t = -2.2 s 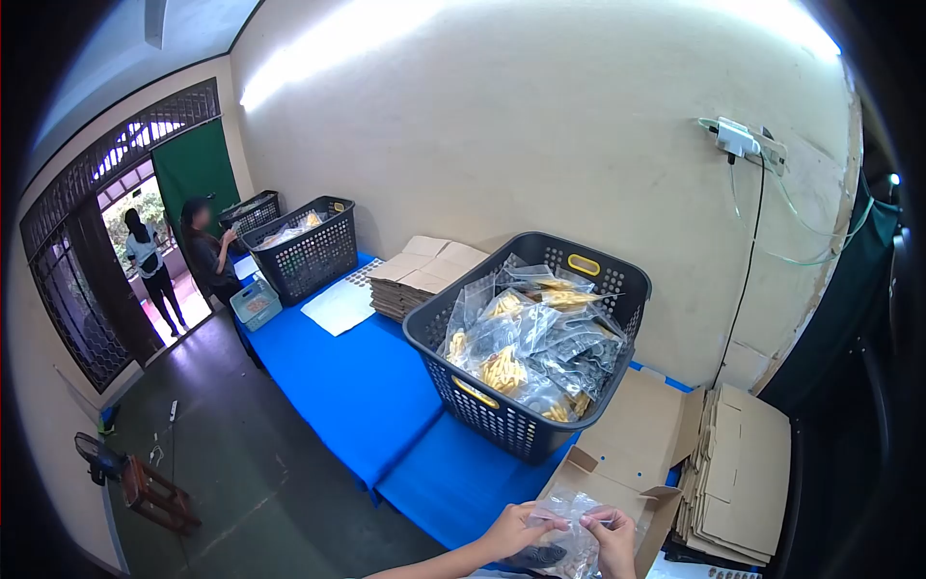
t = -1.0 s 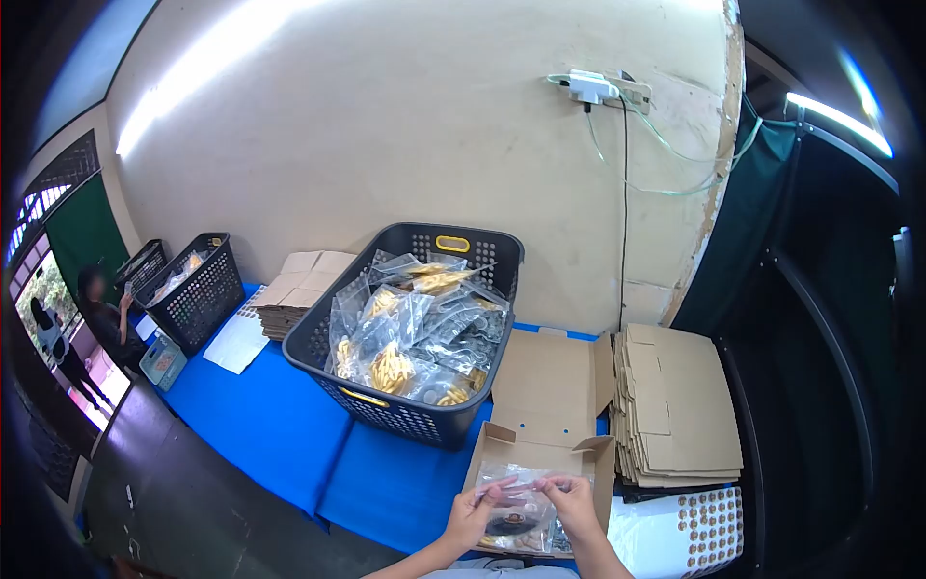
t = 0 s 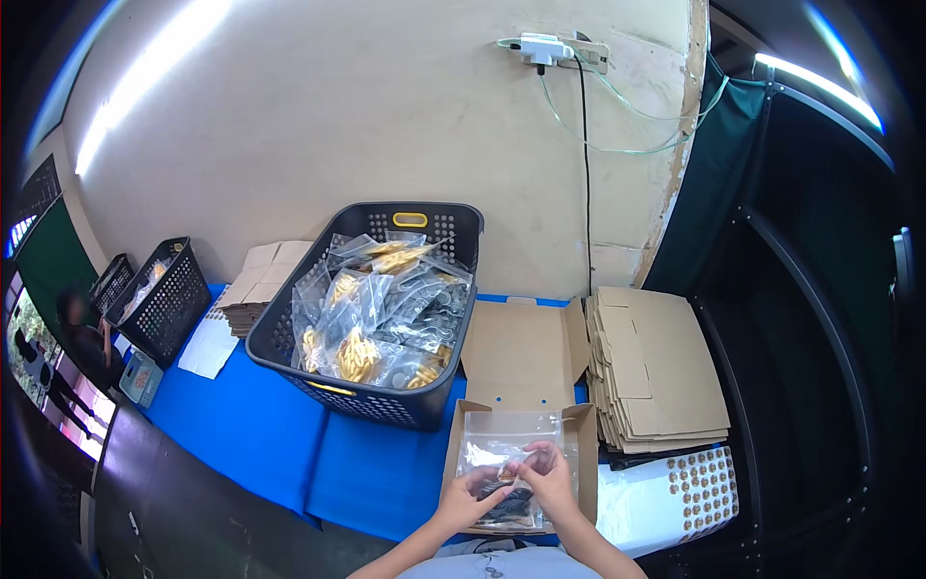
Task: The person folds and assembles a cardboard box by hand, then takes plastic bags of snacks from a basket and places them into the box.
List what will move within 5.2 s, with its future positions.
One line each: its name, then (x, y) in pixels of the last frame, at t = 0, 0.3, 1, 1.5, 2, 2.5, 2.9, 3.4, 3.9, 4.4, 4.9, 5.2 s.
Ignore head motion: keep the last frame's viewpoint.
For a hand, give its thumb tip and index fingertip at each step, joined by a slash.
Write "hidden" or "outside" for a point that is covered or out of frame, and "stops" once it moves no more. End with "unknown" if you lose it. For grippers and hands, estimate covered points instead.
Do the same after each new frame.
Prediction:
clear bag of dark spiral snacks: (509, 470) (515, 465) (488, 488) (478, 482) stops
clear bag of yellow stick snacks: (424, 375) (424, 375) (424, 375) (424, 375) (425, 391) (407, 257) (432, 278) stops
clear bag of yellow stick snacks: (310, 343) (310, 343) (310, 343) (310, 343) (308, 333) (321, 323) (321, 293) (316, 295) (312, 288) (293, 273) (293, 288) (315, 320)
clear bag of yellow stick snacks: (356, 353) (356, 353) (356, 353) (356, 353) (356, 353) (356, 353) (356, 353) (343, 355) (331, 313) (333, 283) (368, 247) (386, 237)
left hand: (508, 489)/(504, 474) (504, 490)/(493, 474) (441, 461)/(444, 444) (367, 327)/(373, 317) (340, 341)/(333, 330) (313, 321)/(317, 321) (302, 286)/(307, 285) (297, 284)/(299, 280) (290, 280)/(288, 271) (267, 276)/(265, 272) (265, 278)/(267, 271) (298, 273)/(304, 279)
right hand: (512, 466)/(525, 452) (541, 445)/(542, 444) (500, 486)/(530, 447) (421, 328)/(422, 292) (397, 369)/(407, 363) (417, 235)/(427, 226) (369, 319)/(349, 304) (379, 368)/(363, 354) (366, 319)/(353, 314) (365, 280)/(363, 268) (400, 246)/(403, 235) (418, 234)/(428, 212)

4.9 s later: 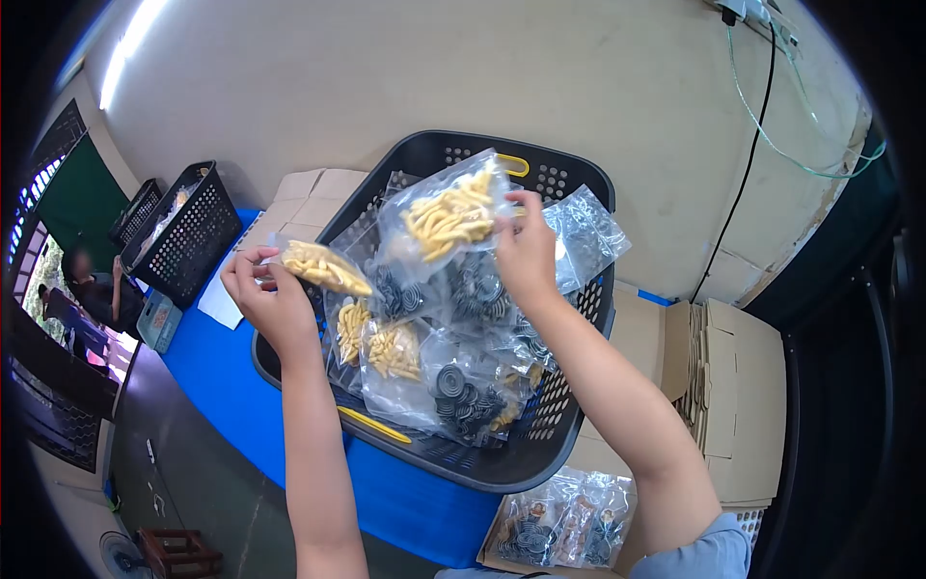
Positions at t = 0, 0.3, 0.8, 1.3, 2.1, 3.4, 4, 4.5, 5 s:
clear bag of yellow stick snacks: (323, 268) (356, 321) (408, 360) (407, 379) stops
clear bag of yellow stick snacks: (450, 214) (483, 202) (498, 183) (708, 388) (601, 544) (599, 565) (584, 569) outside outside
left hand: (270, 264)/(273, 253) (325, 259)/(336, 268) (350, 275)/(363, 281) (367, 275)/(378, 282) (585, 546)/(593, 514) outside/(592, 555) (572, 572)/(575, 541) outside/(592, 563) (578, 572)/(579, 565)
right hand: (504, 220)/(510, 201) (535, 206)/(555, 172) (572, 191)/(574, 158) (768, 432)/(787, 399) outside (603, 573)/(620, 542) outside/(608, 557) (625, 552)/(625, 547) (620, 570)/(608, 564)

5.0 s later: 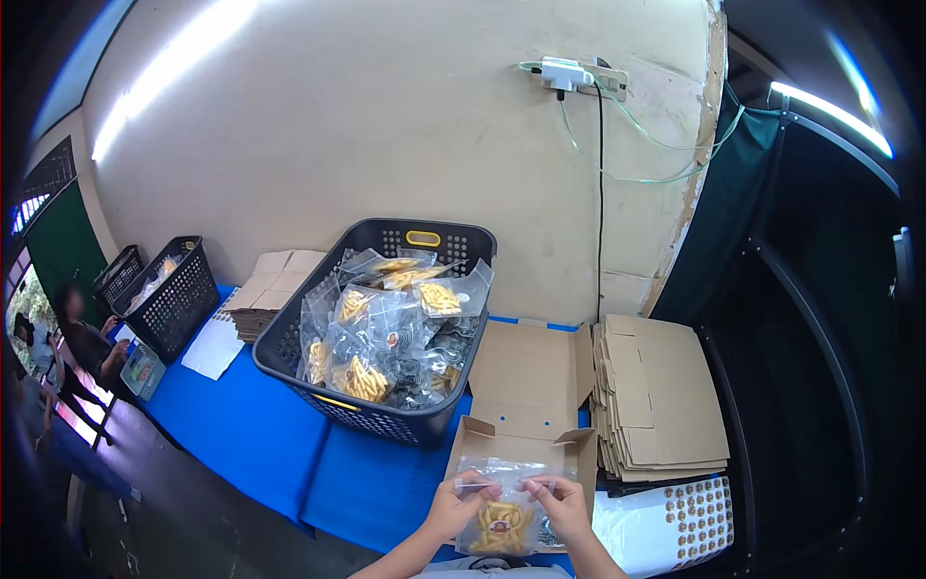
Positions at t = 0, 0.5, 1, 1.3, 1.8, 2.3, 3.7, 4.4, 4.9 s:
clear bag of yellow stick snacks: (501, 517) (526, 489) (517, 485) (518, 519) (534, 454) (525, 485) (543, 460) (527, 482) (572, 476)
left hand: (495, 490)/(497, 488) (471, 476)/(479, 457) (506, 506)/(520, 492) (497, 509)/(524, 502) (514, 514)/(495, 459) (497, 492)/(501, 479) (474, 471)/(484, 453) (508, 498)/(519, 489) (507, 498)/(498, 467)
right hand: (531, 484)/(522, 485) (554, 479)/(535, 470) (519, 492)/(543, 461) (534, 496)/(529, 498) (494, 510)/(493, 474) (524, 482)/(529, 474) (555, 469)/(541, 458) (540, 483)/(561, 446) (572, 474)/(576, 467)

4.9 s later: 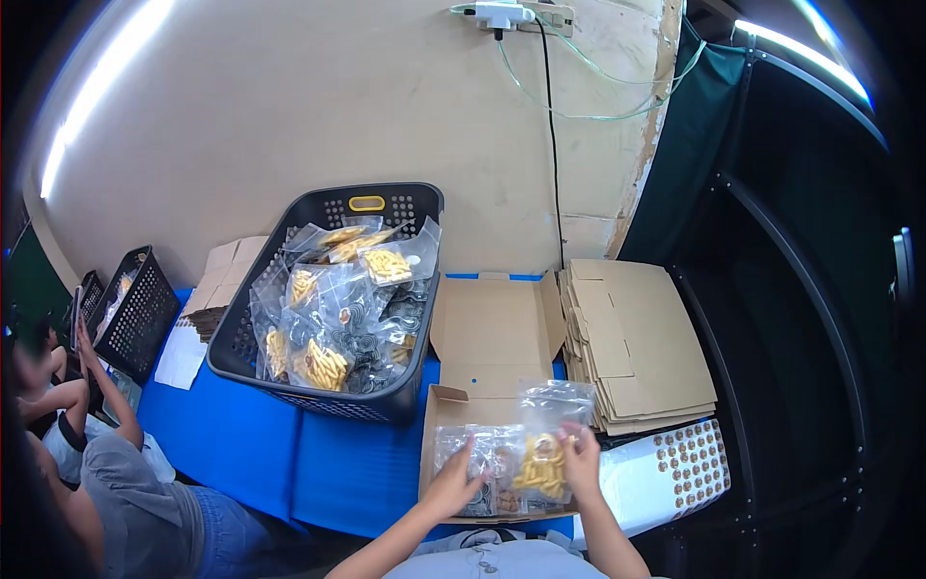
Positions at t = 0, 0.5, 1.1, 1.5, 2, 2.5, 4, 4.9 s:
clear bag of yellow stick snacks: (548, 452) (509, 474) (511, 526) stops
clear bag of dark spiral snacks: (368, 372) (368, 372) (368, 372) (364, 368) (352, 317) (511, 436) (486, 488) (487, 481)
left hand: (487, 471)/(473, 438) (478, 514)/(472, 470) (431, 416)/(430, 411) (374, 348)/(388, 336) (338, 296)/(339, 299) (446, 475)/(448, 479) (483, 491)/(483, 476) (477, 481)/(477, 467)
right hand: (553, 438)/(557, 429) (519, 464)/(538, 446) (527, 465)/(559, 426) (538, 460)/(563, 431) (535, 459)/(552, 432) (532, 445)/(534, 427) (495, 480)/(489, 473) (507, 478)/(494, 476)

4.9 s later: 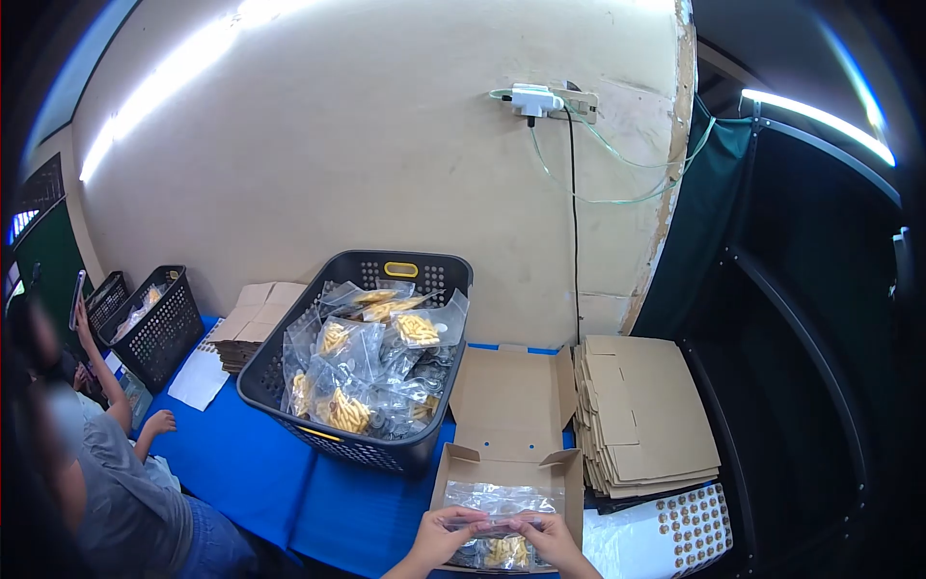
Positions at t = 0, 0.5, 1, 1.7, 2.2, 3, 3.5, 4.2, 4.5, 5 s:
clear bag of dark spiral snacks: (493, 527) (524, 523) (501, 517) (513, 475) (512, 527) (504, 496) (502, 515) (497, 482) (485, 487) (481, 521)
left hand: (484, 526)/(485, 514) (464, 523)/(468, 494) (494, 525)/(498, 510) (511, 539)/(495, 477) (497, 520)/(508, 509) (512, 532)/(500, 488) (478, 514)/(492, 505) (513, 546)/(498, 492) (493, 520)/(480, 491) (461, 506)/(476, 504)
right hand: (513, 524)/(501, 522) (546, 504)/(528, 496) (507, 514)/(521, 495) (499, 522)/(500, 508) (518, 516)/(525, 513) (503, 525)/(511, 489) (533, 496)/(522, 503) (516, 511)/(504, 493) (491, 522)/(484, 501) (506, 516)/(504, 511)

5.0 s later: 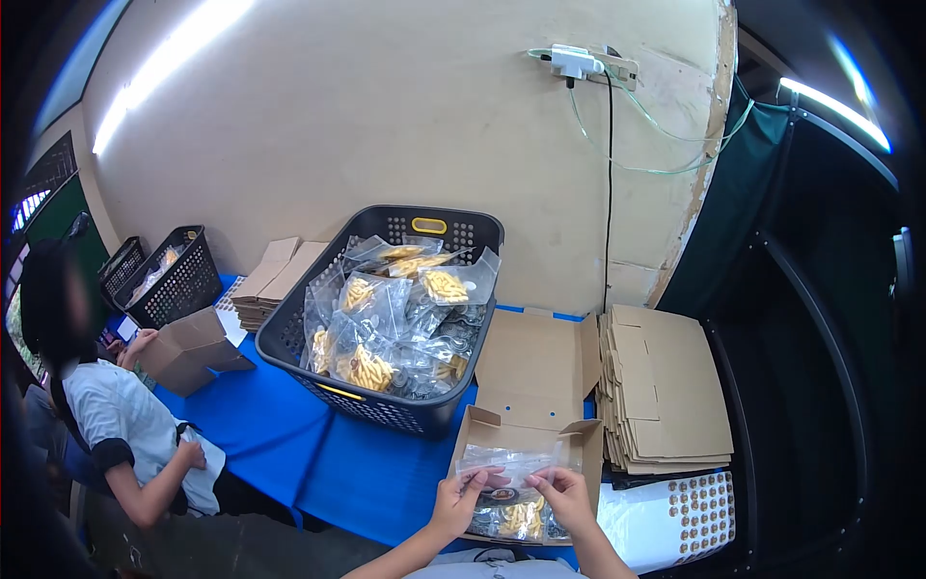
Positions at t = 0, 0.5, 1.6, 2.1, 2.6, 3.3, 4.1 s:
clear bag of dark spiral snacks: (506, 489) (478, 475) (507, 475) (505, 482) (510, 497) (509, 463) (529, 448)
left hand: (486, 473)/(501, 471) (449, 460)/(467, 453) (483, 477)/(493, 482) (496, 479)/(497, 474) (500, 483)/(505, 480) (527, 516)/(502, 450) (514, 495)/(509, 450)
right hand: (529, 485)/(528, 479) (506, 502)/(502, 488) (528, 478)/(519, 479) (511, 486)/(509, 486) (541, 473)/(528, 472) (507, 502)/(508, 463) (544, 466)/(533, 447)

